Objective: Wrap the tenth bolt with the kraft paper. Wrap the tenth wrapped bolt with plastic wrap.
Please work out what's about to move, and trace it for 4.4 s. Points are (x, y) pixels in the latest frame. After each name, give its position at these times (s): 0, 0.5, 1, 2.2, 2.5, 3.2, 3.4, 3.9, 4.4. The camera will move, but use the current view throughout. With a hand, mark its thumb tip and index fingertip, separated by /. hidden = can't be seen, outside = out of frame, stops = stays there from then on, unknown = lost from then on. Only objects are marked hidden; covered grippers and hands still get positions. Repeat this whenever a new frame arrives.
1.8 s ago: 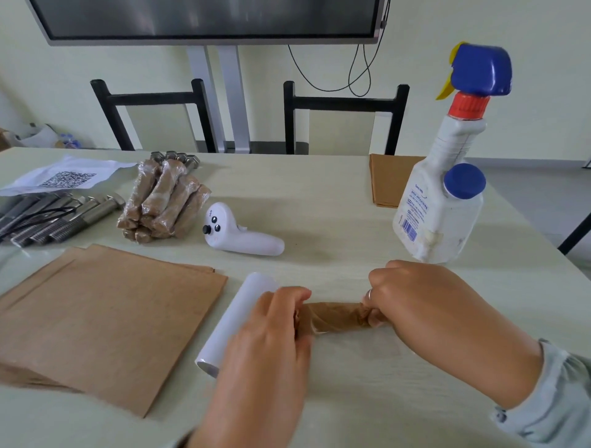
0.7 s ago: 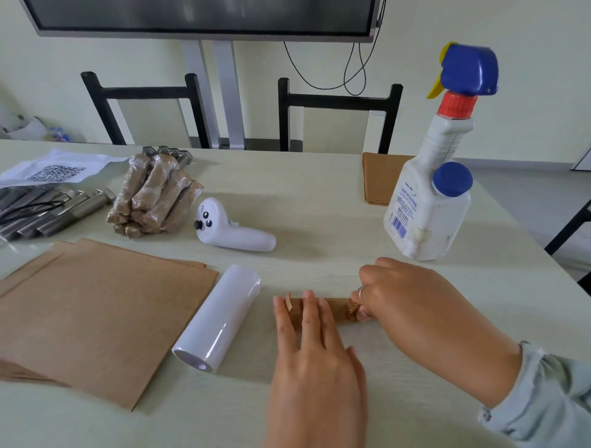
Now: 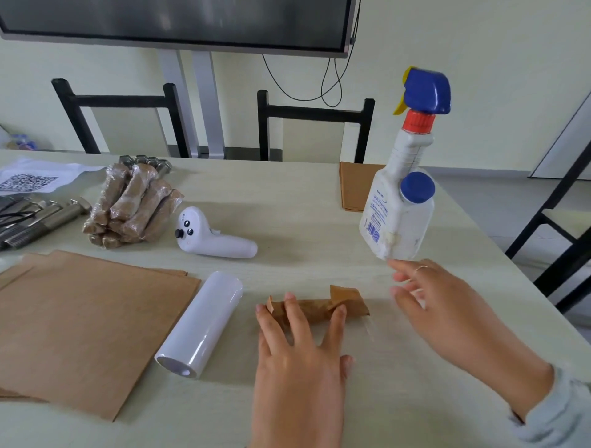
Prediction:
bolt wrapped in kraft paper: (317, 309) (318, 310) (316, 311) (316, 311) (315, 311) (278, 290) (261, 296) (229, 312) (219, 336)
roll of plastic wrap: (199, 324) (199, 324) (199, 324) (199, 324) (199, 324) (199, 324) (199, 324) (167, 312) (131, 314)
left hand: (342, 413)/(330, 346) (338, 402)/(329, 333) (335, 410)/(323, 342) (318, 389)/(314, 342) (316, 387)/(313, 344) (278, 322)/(278, 303) (228, 297)/(215, 262) (174, 296)/(201, 297) (175, 302)/(175, 306)
right hand: (389, 283)/(380, 251) (411, 280)/(406, 291) (331, 272)/(323, 265) (366, 284)/(344, 237) (366, 310)/(349, 297) (282, 259)/(279, 257) (253, 258)/(250, 255) (215, 298)/(221, 293) (207, 330)/(209, 325)

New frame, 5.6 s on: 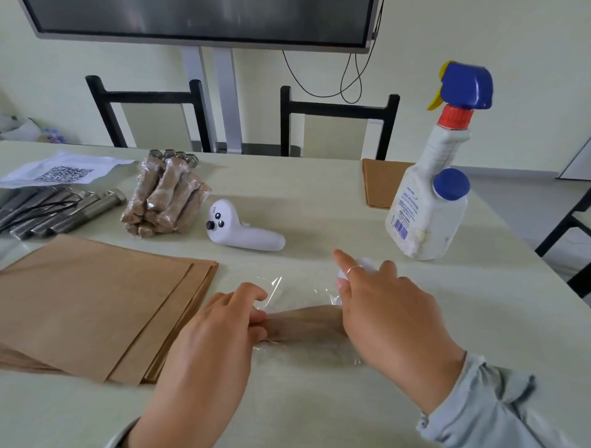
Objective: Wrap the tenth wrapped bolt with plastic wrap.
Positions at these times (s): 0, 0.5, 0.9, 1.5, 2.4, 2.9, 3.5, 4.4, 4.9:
bolt wrapped in kraft paper: (300, 325) (322, 322) (328, 274) (349, 221) (353, 216) (359, 240) (353, 225) (338, 261) (326, 255)
roll of plastic wrap: (358, 275) (370, 286) (393, 300) (387, 243) (385, 220) (391, 239) (375, 245) (375, 236) (366, 256)
left hand: (263, 320)/(276, 290) (330, 332)/(331, 288) (301, 298)/(301, 283) (347, 234)/(346, 226) (344, 207)/(339, 254) (351, 209)/(362, 271) (356, 220)/(339, 256) (338, 211)/(351, 233) (309, 207)/(340, 228)
right hand: (340, 272)/(332, 234) (350, 275)/(331, 248) (360, 242)/(342, 236) (403, 199)/(357, 183) (394, 196)/(351, 188) (368, 228)/(352, 215) (363, 226)/(344, 210) (330, 237)/(372, 172) (351, 225)/(349, 227)

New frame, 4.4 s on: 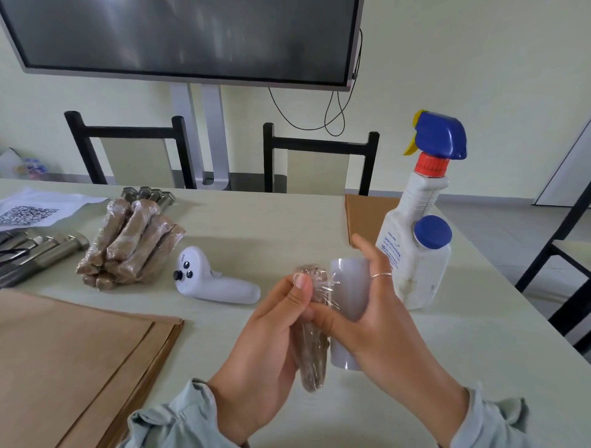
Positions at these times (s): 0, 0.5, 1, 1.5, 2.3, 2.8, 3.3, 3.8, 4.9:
bolt wrapped in kraft paper: (312, 328) (299, 320) (308, 326) (320, 323) (319, 328) (324, 323) (307, 319) (317, 315) (318, 315)
roll of plastic wrap: (349, 309) (344, 323) (351, 294) (344, 306) (346, 319) (350, 298) (344, 319) (352, 286) (347, 300)
left hand: (311, 271)/(329, 289) (280, 265)/(315, 288) (318, 293)/(330, 285) (317, 294)/(338, 294) (326, 303)/(336, 299) (326, 304)/(344, 294) (310, 287)/(325, 288) (319, 301)/(329, 302) (329, 312)/(341, 296)
right hand: (300, 305)/(348, 224) (329, 279)/(326, 283) (333, 280)/(333, 259) (338, 284)/(328, 268) (338, 275)/(341, 269) (339, 279)/(338, 265) (344, 271)/(344, 259) (334, 271)/(347, 244) (341, 276)/(340, 251)

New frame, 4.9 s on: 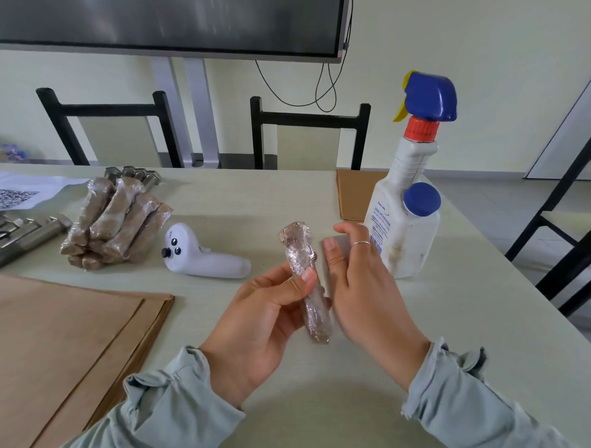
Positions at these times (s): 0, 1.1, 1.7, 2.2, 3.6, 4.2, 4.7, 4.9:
bolt wrapped in kraft paper: (307, 283) (298, 277) (303, 272) (310, 276) (303, 278) (306, 284) (277, 266) (260, 258)
roll of plastic wrap: (336, 268) (336, 274) (338, 267) (333, 263) (335, 280) (334, 294) (332, 271) (332, 263)
left hand: (318, 279)/(330, 264) (316, 281)/(319, 260) (307, 275)/(322, 264) (312, 273)/(334, 264) (319, 280)/(326, 269) (321, 288)/(323, 267) (276, 252)/(295, 254) (252, 243)/(270, 238)
right hand: (329, 243)/(330, 220) (332, 240)/(337, 214) (329, 241)/(335, 211) (339, 237)/(335, 217) (325, 249)/(329, 223) (320, 261)/(329, 229) (323, 242)/(336, 215) (326, 250)/(343, 204)

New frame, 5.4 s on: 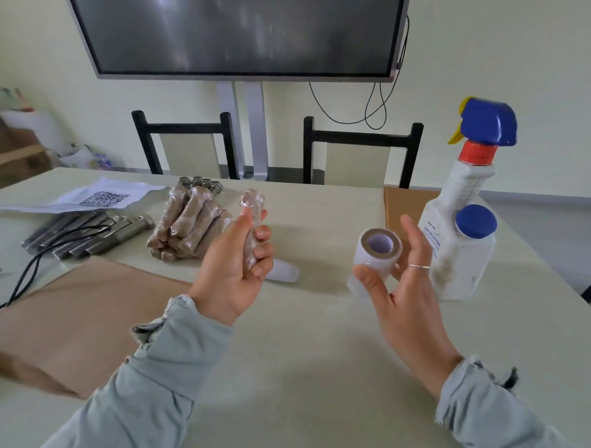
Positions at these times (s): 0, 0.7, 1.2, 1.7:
bolt wrapped in kraft paper: (251, 229) (190, 174) (187, 192) (185, 191)
left hand: (250, 206)/(267, 212) (188, 159)/(198, 169) (186, 195)/(190, 173) (193, 200)/(180, 174)
right hand: (357, 264)/(396, 213) (344, 283)/(368, 249) (340, 282)/(366, 250) (342, 279)/(362, 250)

